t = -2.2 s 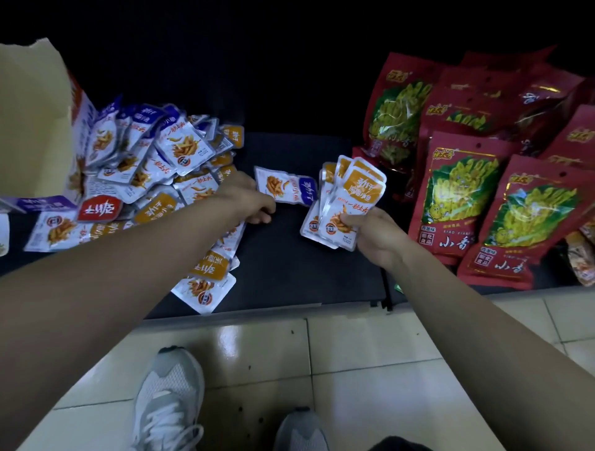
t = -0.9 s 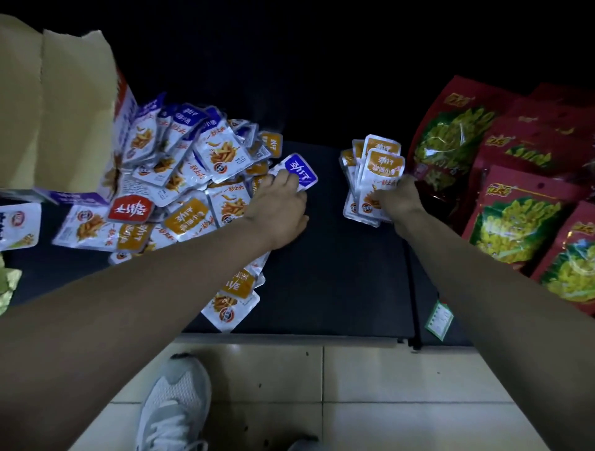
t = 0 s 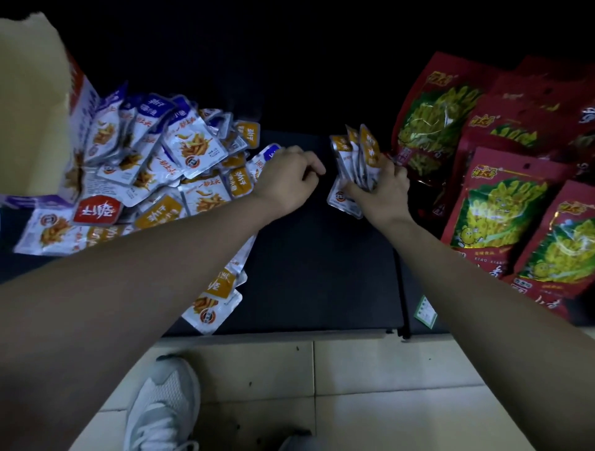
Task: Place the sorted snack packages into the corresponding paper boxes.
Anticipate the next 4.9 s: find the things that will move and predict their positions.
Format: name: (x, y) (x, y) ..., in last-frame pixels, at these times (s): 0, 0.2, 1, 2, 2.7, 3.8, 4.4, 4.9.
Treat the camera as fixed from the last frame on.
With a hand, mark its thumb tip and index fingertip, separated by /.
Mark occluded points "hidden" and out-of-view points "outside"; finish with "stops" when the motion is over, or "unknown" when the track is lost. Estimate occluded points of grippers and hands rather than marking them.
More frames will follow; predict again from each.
bunch of orange-and-white snack packets: (356, 169) (357, 169) (339, 166) stops
stack of purple-and-white snack packets: hidden hidden hidden hidden hidden hidden (170, 272) (192, 233)
orange-and-white snack packet: hidden hidden hidden (149, 295) (139, 298) (27, 313) outside outside
left hand: (311, 172)/(320, 170) (285, 183)/(295, 179) (313, 203)/(320, 175) (148, 268)/(165, 240) (127, 322)/(116, 251) (83, 256)/(70, 239) (70, 250)/(71, 250) (85, 268)/(85, 244)
right hand: (341, 182)/(381, 158) (345, 184)/(379, 159) (339, 181)/(359, 150) (214, 266)/(205, 192) (168, 257)/(156, 217) (146, 272)/(163, 212) (175, 270)/(180, 262) (202, 234)/(208, 216)

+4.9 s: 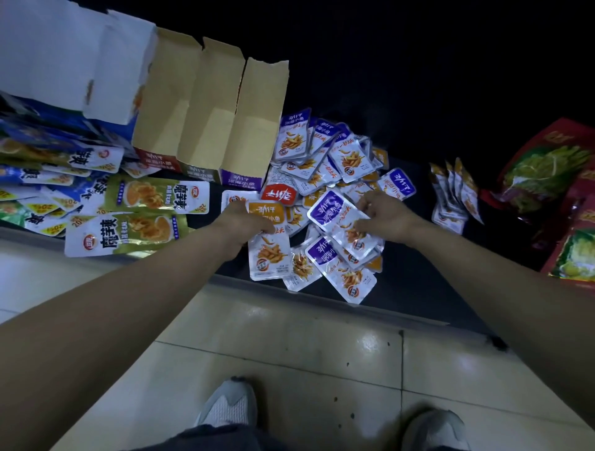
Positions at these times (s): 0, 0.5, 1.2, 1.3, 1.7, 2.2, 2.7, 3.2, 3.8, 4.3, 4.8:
stack of purple-and-white snack packets: (343, 223) (359, 224) (387, 230) (382, 240) (389, 247) (360, 239) (334, 210) (307, 196) (268, 200) (262, 199) (293, 209)
bunch of purple-and-white snack packets: (314, 144) (314, 144) (314, 144) (314, 144) (314, 144) (314, 144) (314, 144) (314, 144) (309, 141) (322, 145) (346, 199)
left hand: (276, 232)/(269, 217) (267, 226)/(263, 199) (323, 256)/(306, 234) (322, 253)/(310, 231) (322, 253)/(315, 228) (326, 228)/(315, 219) (333, 209)/(319, 192) (309, 196)/(297, 184) (271, 196)/(258, 187) (264, 195)/(254, 185) (297, 204)/(284, 197)
right hand: (353, 225)/(357, 213) (363, 226)/(370, 227) (385, 237)/(381, 233) (381, 247)/(376, 241) (394, 257)/(386, 245) (367, 249)/(360, 235) (337, 219)/(330, 210) (335, 176)/(330, 171) (319, 134)/(325, 152) (330, 158)/(334, 161) (345, 203)/(350, 199)

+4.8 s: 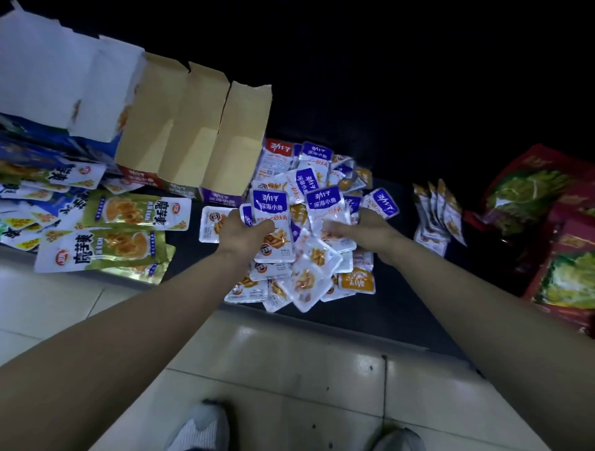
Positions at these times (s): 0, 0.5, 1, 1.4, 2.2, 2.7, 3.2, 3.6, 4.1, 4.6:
purple-fronted cardboard box: (237, 145) (237, 145) (237, 145) (237, 145) (237, 145) (238, 144) (234, 168) (229, 176) (239, 195) (231, 203)
stack of purple-and-white snack packets: (271, 228) (277, 228) (275, 229) (285, 218) (268, 192) (269, 147) (239, 128) (247, 134) (241, 154) (225, 160)
bunch of purple-and-white snack packets: (327, 219) (356, 194) (293, 208) hidden hidden hidden hidden hidden hidden hidden
left hand: (275, 223)/(264, 215) (279, 223)/(271, 212) (284, 221)/(271, 207) (274, 205)/(283, 205) (256, 180)/(261, 188) (218, 199)/(219, 182) (210, 212)/(215, 201) (214, 212)/(212, 214) (206, 187)/(201, 150) (197, 179)/(193, 173)
right hand: (324, 222)/(331, 218) (360, 201)/(361, 193) (292, 220)/(290, 205) (278, 207)/(268, 216) (260, 187)/(265, 181) (260, 152)/(266, 151) (232, 139)/(250, 119) (242, 140)/(259, 130) (237, 151)/(251, 137) (222, 173)/(248, 147)

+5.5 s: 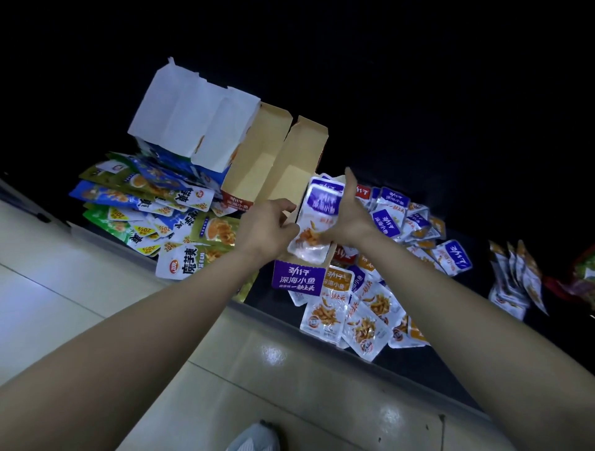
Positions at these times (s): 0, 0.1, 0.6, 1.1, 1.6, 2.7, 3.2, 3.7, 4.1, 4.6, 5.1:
purple-and-white snack packet: (449, 259) (449, 259) (449, 259) (449, 259) (449, 259) (449, 259) (449, 259) (444, 274) (475, 268) (437, 278) (445, 265)
purple-fronted cardboard box: (308, 244) (306, 245) (306, 248) (298, 282) (297, 292) (300, 264) stops
stack of purple-and-white snack packets: (317, 219) (318, 214) (314, 221) (305, 258) (309, 256) stops
purple-and-white snack packet: (384, 225) (384, 225) (384, 225) (384, 225) hidden (386, 245) (374, 234) (382, 239) (399, 242) (415, 255) (437, 271)
left hand: (295, 218)/(292, 198) (295, 219)/(292, 200) (299, 227)/(292, 206) (294, 275)/(277, 257) (327, 221)/(329, 211) (385, 254)/(376, 224) (376, 238)/(369, 233) (386, 244)/(375, 235) (403, 247)/(398, 233) (433, 271)/(428, 263) (394, 244)/(392, 219)
right hand: (314, 239)/(350, 171) (318, 226)/(354, 172) (317, 228)/(341, 181) (310, 273)/(331, 209) (362, 234)/(356, 229) (419, 291)/(429, 270) (446, 267)/(462, 247) (437, 279)/(454, 264) (489, 255)/(489, 252) (442, 271)/(437, 257) (449, 266)/(451, 259)

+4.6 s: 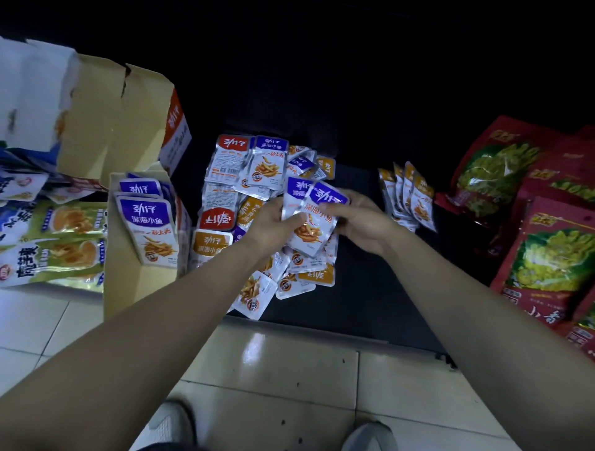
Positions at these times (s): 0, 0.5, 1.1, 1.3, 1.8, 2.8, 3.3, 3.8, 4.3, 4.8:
purple-and-white snack packet: (316, 219) (330, 204) (324, 200) (320, 200) (324, 200) (336, 202) (336, 207) (313, 207) (215, 199) (164, 216)
purple-and-white snack packet: (296, 200) (329, 211) (324, 207) hidden hidden hidden hidden hidden hidden hidden
purple-and-white snack packet: (266, 165) (266, 165) (268, 173) (262, 168) (274, 190) hidden hidden hidden hidden hidden
purple-and-white snack packet: hidden hidden hidden hidden (267, 153) (267, 153) (287, 185) (285, 192) hidden hidden
left hand: (306, 213)/(304, 205) (274, 193)/(270, 167) (275, 198)/(249, 174) (262, 182)/(250, 172) (266, 197)/(270, 182) (276, 200)/(276, 198) (287, 194)/(268, 176) (307, 185)/(306, 197) (157, 190)/(177, 188) (101, 220)/(126, 207)
right hand: (316, 210)/(318, 197) (330, 204)/(338, 196) (325, 200)/(327, 194) (323, 200)/(322, 191) (326, 200)/(324, 186) (339, 201)/(335, 194) (339, 208)/(336, 198) (316, 202)/(314, 189) (211, 197)/(212, 184) (154, 215)/(170, 180)

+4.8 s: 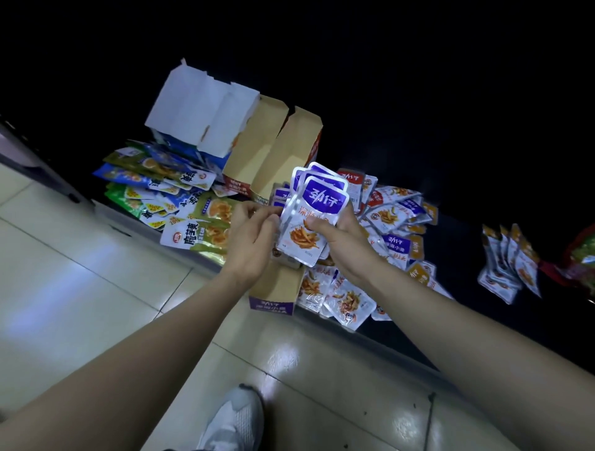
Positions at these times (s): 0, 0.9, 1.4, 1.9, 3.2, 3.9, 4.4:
purple-and-white snack packet: (311, 221) (285, 241) (288, 259) stops
small bunch of purple-and-white snack packets: (394, 251) (394, 251) (394, 251) (394, 251) (426, 237) (419, 219) (306, 229)
left hand: (273, 213)/(282, 208) (284, 234)/(265, 204) (276, 217)/(267, 192) (378, 238)/(383, 214) (379, 252)/(381, 230) (389, 212)/(397, 220) (269, 205)/(274, 210)
right hand: (305, 219)/(318, 196) (289, 233)/(302, 209) (324, 220)/(326, 205) (408, 246)/(406, 233) (418, 243)/(422, 234) (407, 231)/(409, 212) (309, 241)/(311, 222)

